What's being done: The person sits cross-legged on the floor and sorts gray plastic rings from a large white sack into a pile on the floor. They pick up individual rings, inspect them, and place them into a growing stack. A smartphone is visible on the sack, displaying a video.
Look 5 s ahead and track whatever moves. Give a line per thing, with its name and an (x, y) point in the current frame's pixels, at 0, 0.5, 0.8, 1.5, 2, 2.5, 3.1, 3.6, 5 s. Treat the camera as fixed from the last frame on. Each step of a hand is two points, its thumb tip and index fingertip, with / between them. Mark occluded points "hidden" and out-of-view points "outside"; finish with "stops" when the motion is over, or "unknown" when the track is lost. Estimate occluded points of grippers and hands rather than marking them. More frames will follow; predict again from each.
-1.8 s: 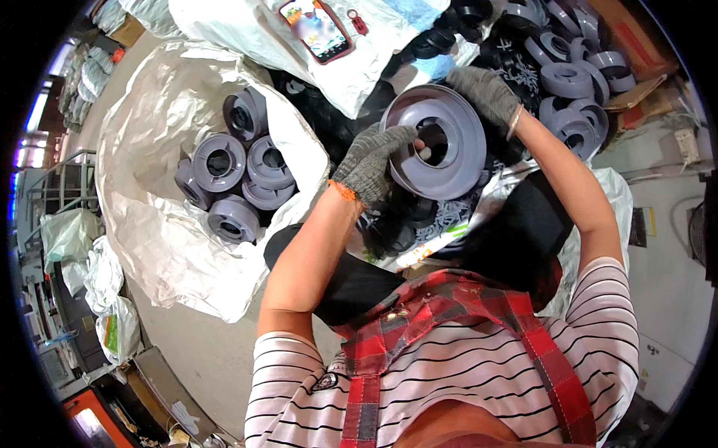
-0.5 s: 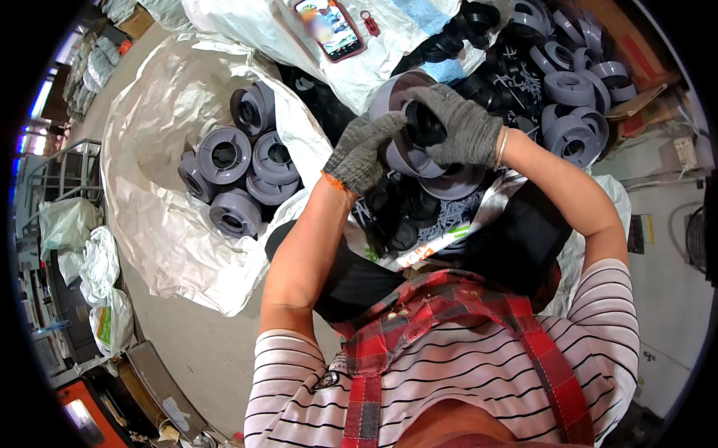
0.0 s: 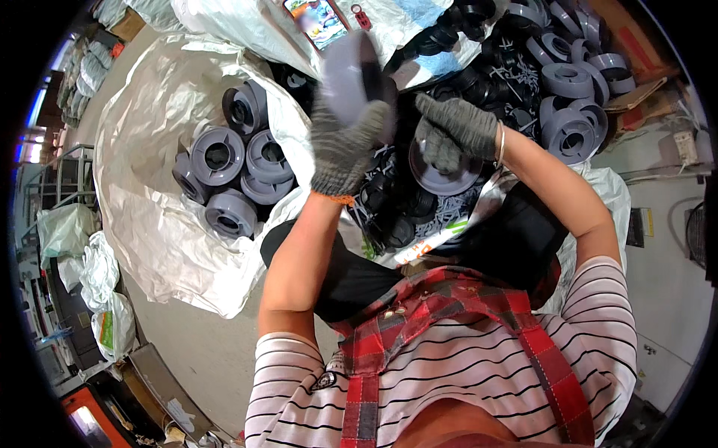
gray plastic ring: (356, 84) (236, 175) (267, 185) stops
gray plastic ring: (444, 160) (419, 143) (392, 122) (409, 122) (426, 135) (401, 104) (213, 146) (227, 142) (227, 142)
gray plastic ring: (569, 137) (569, 137) (569, 137) (569, 137) (569, 137) (569, 137) (551, 130) (429, 116) (415, 129)
black plastic cap: (374, 82) (236, 179) (268, 187) stops
black plastic cap: hidden hidden hidden (423, 116) (436, 138) (410, 109) (305, 119) (227, 137) (227, 137)
left hand: (386, 105)/(351, 76) (401, 116)/(394, 104) (375, 106)/(380, 108) (406, 123)/(407, 116) (413, 133)/(422, 126) (418, 132)/(407, 107) (398, 122)/(380, 93) (435, 158)/(414, 122) (413, 122)/(414, 113)
right hand: (421, 126)/(424, 138) (424, 126)/(428, 99) (445, 91)/(437, 78) (422, 143)/(423, 87) (452, 158)/(418, 119) (416, 121)/(424, 134) (551, 119)/(544, 97) (450, 65)/(473, 68) (421, 144)/(418, 99)

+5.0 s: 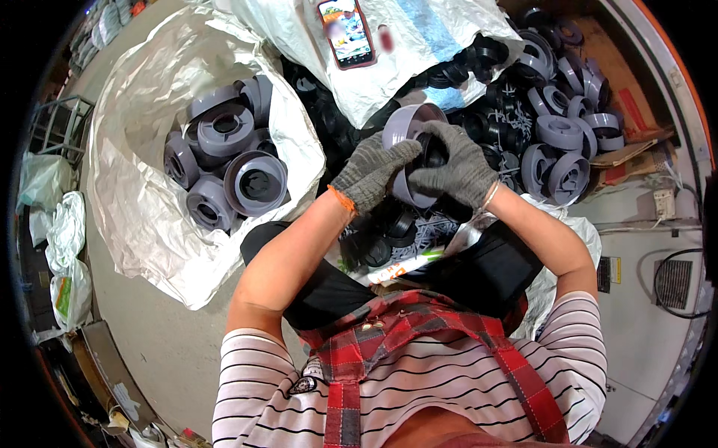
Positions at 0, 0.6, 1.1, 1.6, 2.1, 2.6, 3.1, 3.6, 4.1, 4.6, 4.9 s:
gray plastic ring: (415, 155) (395, 126) (175, 180) (180, 226) stops
gray plastic ring: (569, 177) (569, 177) (564, 174) (538, 159) (418, 128) (409, 149) (407, 157) (406, 157) (403, 138) (412, 144) (391, 131)
black plastic cap: (431, 151) (413, 131) (289, 172) (182, 224) stops
black plastic cap: hidden hidden hidden hidden hidden (422, 152) (422, 156) (422, 169) (425, 186) (446, 150) (439, 195)
left hand: (416, 148)/(418, 140) (404, 150)/(396, 122) (318, 102)/(267, 86) (390, 130)/(376, 120) (419, 170)/(404, 126) (398, 137)/(402, 138) (412, 152)/(409, 146) (410, 144)/(413, 145) (404, 139)/(409, 130) (415, 152)/(416, 136) (398, 165)/(411, 119)
right hand: (419, 170)/(425, 127) (422, 150)/(419, 172) (547, 149)/(574, 148) (514, 171)/(518, 164) (436, 121)/(449, 117) (430, 147)/(431, 130) (413, 180)/(429, 127) (426, 189)/(420, 138) (431, 209)/(414, 149) (474, 147)/(440, 131) (448, 202)/(432, 162)

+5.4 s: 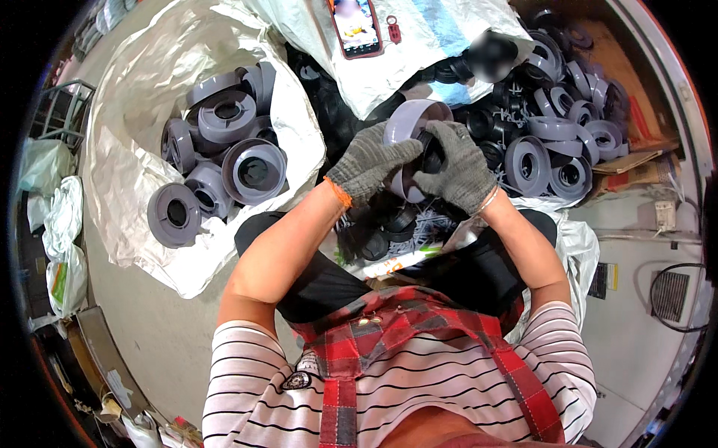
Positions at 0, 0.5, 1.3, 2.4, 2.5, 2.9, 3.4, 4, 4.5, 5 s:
gray plastic ring: (416, 149) (417, 148) (419, 136) (177, 148) stops
gray plastic ring: (527, 166) (527, 166) (527, 166) (497, 141) (438, 155) (399, 139) (428, 152) (407, 153) (398, 134) (227, 91)
black plastic cap: (430, 155) (434, 152) hidden (174, 148) stops
black plastic cap: hidden hidden hidden hidden hidden hidden (436, 156) (406, 160) (403, 137) (346, 111)
left hand: (420, 153)/(417, 137) (425, 152)/(417, 127) (428, 155)/(416, 124) (410, 138)/(401, 134) (411, 147)/(408, 144) (410, 140)/(403, 122) (414, 141)/(418, 140) (407, 142)/(410, 142) (417, 143)/(410, 129) (314, 86)/(258, 67)
right hand: (425, 175)/(431, 126) (427, 152)/(430, 151) (431, 162)/(426, 150) (476, 168)/(477, 144) (444, 192)/(433, 165) (478, 123)/(484, 114) (435, 141)/(439, 130) (427, 177)/(419, 136) (416, 153)/(417, 157) (519, 101)/(542, 105)

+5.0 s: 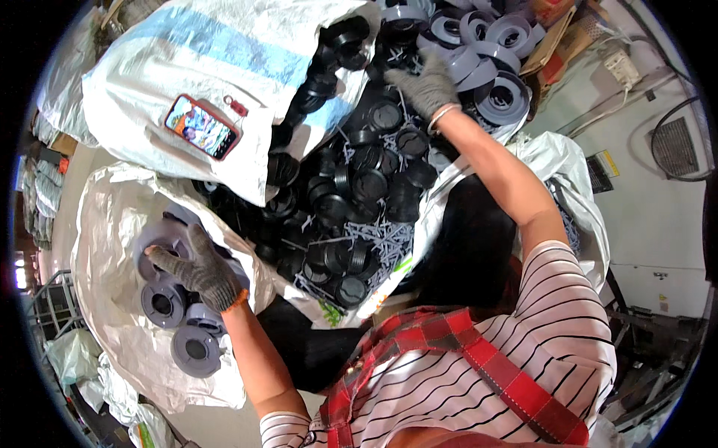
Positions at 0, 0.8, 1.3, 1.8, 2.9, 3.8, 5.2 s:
gray plastic ring: (163, 246) (175, 223) stops
gray plastic ring: hidden (354, 235) (371, 265) stops
gray plastic ring: hidden (514, 34) (510, 39) (415, 33) (324, 110) stops
gray plastic ring: hidden hidden (481, 60) (393, 101) (353, 151) stops
gray plastic ring: hidden hidden (497, 102) (437, 155) (423, 145) stops
gray plastic ring: hidden hidden hidden hidden (474, 1) (427, 75) hidden
black plastic cap: (258, 196) (174, 221) stops
left hand: (200, 224)/(158, 237) (335, 246)/(317, 205) (339, 259)/(318, 216) (335, 255)/(315, 214) (337, 262)/(318, 220) (336, 260)/(313, 222) (358, 270)/(355, 259)
right hand: (388, 76)/(418, 59) (454, 94)/(449, 60) (506, 60)/(502, 49) (444, 100)/(431, 64) (466, 5)/outside (457, 16)/(468, 8) (410, 115)/(396, 78)

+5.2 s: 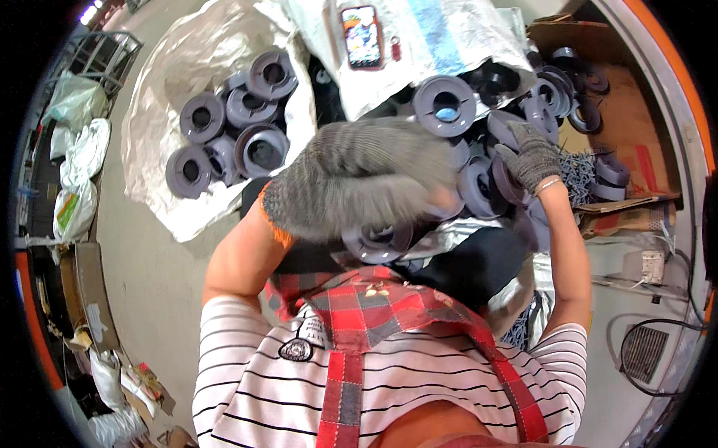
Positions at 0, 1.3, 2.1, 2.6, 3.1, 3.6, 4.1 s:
large white woven sack: (219, 112) (218, 129) (157, 121) (196, 143) (204, 123) (208, 102) (201, 102)
left hand: (424, 187)/(423, 183) (148, 136)/(111, 129) (42, 163)/(43, 162) (75, 231)/(74, 230) (165, 164)/(160, 150) (264, 69)/(266, 53) (355, 36)/(352, 8)
right hand: (496, 158)/(507, 130) (300, 117)/(333, 108) (260, 4)/outside (355, 62)/(362, 58) (298, 172)/(294, 157) (309, 184)/(307, 173) (304, 191)/(305, 175)

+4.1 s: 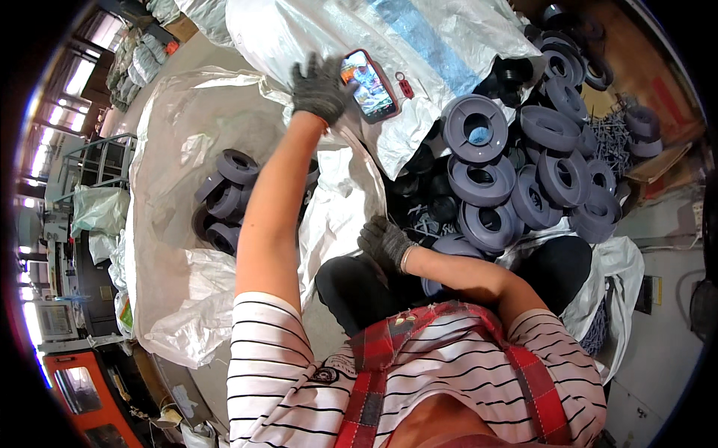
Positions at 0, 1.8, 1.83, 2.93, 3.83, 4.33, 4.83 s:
gray plastic ring: (476, 129) (443, 212) (431, 216) (388, 217) (420, 216) (433, 225) (449, 221)
large white woven sack: (236, 207) (243, 243) stops
black plastic cap: hidden hidden hidden (428, 162) (429, 214) (438, 231) (434, 228)
left hand: (360, 87)/(343, 56) (391, 207)/(406, 197) (385, 210)/(397, 200) (384, 215)/(381, 203) (416, 232)/(410, 219) (424, 243)/(422, 229) (445, 283)/(426, 231)
right hand: (369, 255)/(365, 239) (468, 196)/(464, 180) (465, 198)/(464, 184) (425, 164)/(427, 160) (423, 234)/(429, 184) (435, 250)/(431, 209) (443, 240)/(438, 215)

